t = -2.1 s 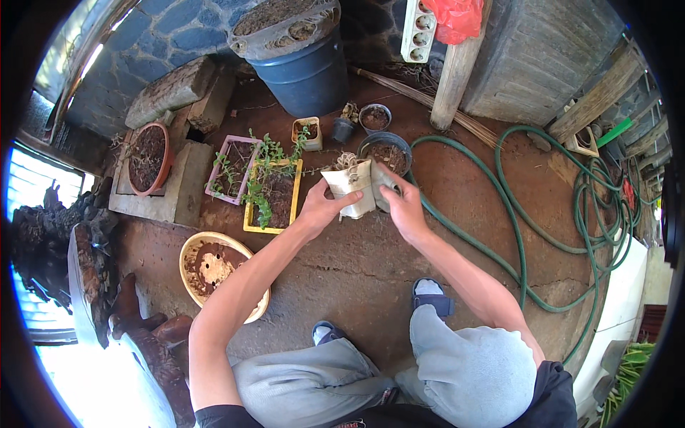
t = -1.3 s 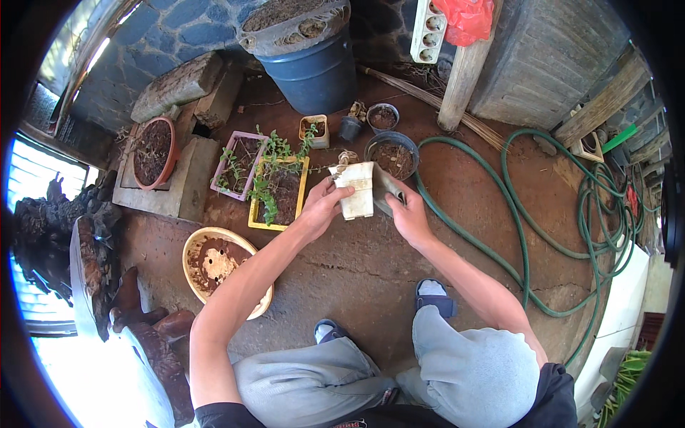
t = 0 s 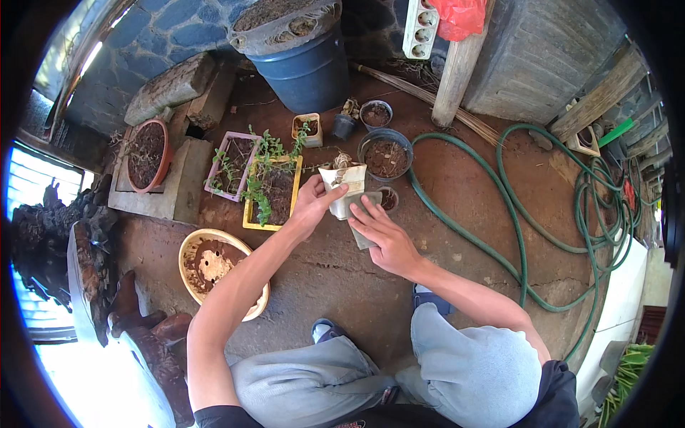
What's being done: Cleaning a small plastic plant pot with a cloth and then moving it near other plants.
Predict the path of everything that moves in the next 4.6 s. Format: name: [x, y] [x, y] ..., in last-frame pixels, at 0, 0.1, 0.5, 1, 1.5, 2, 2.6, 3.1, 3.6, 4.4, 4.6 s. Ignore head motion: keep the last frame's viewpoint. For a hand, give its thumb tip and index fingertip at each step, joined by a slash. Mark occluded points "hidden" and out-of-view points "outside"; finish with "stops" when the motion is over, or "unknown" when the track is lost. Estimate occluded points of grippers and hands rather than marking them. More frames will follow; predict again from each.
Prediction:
small white square plant pot with dried plant: [345, 187] [344, 189] [353, 193] [351, 192] [352, 192] [344, 188] [366, 173] [375, 171] outside hidden hidden
grey-green cleaning cloth: [365, 221] [367, 220] [383, 187] [383, 186] [379, 188] [364, 215] [383, 209] [385, 210] [372, 12] outside outside
left hand: [345, 186]/[338, 177] [345, 187]/[337, 178] [351, 189]/[344, 180] [347, 186]/[346, 175] [342, 184]/[347, 181] [350, 189]/[343, 182] [366, 178]/[352, 159] [369, 178]/[359, 159] outside unknown
right hand: [377, 236]/[352, 215] [381, 234]/[358, 215] [385, 193]/[380, 171] [384, 196]/[380, 171] [377, 194]/[376, 172] [375, 229]/[361, 204] [373, 193]/[378, 179] [384, 192]/[387, 176] outside unknown

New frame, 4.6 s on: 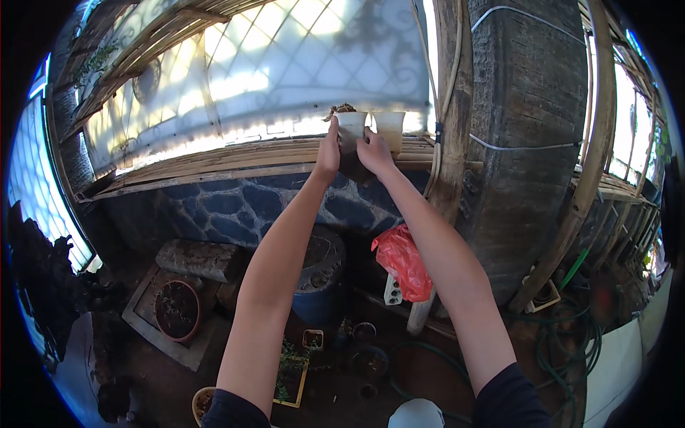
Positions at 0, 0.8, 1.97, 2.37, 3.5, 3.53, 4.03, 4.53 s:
grey-green cleaning cloth: [354, 164] [363, 236] hidden hidden [301, 329] [316, 307] [414, 223] [432, 196]
left hand: [335, 115]/[357, 127] [331, 186]/[340, 186] unknown
right hand: [363, 137]/[365, 132] [371, 216]/[371, 208] unknown

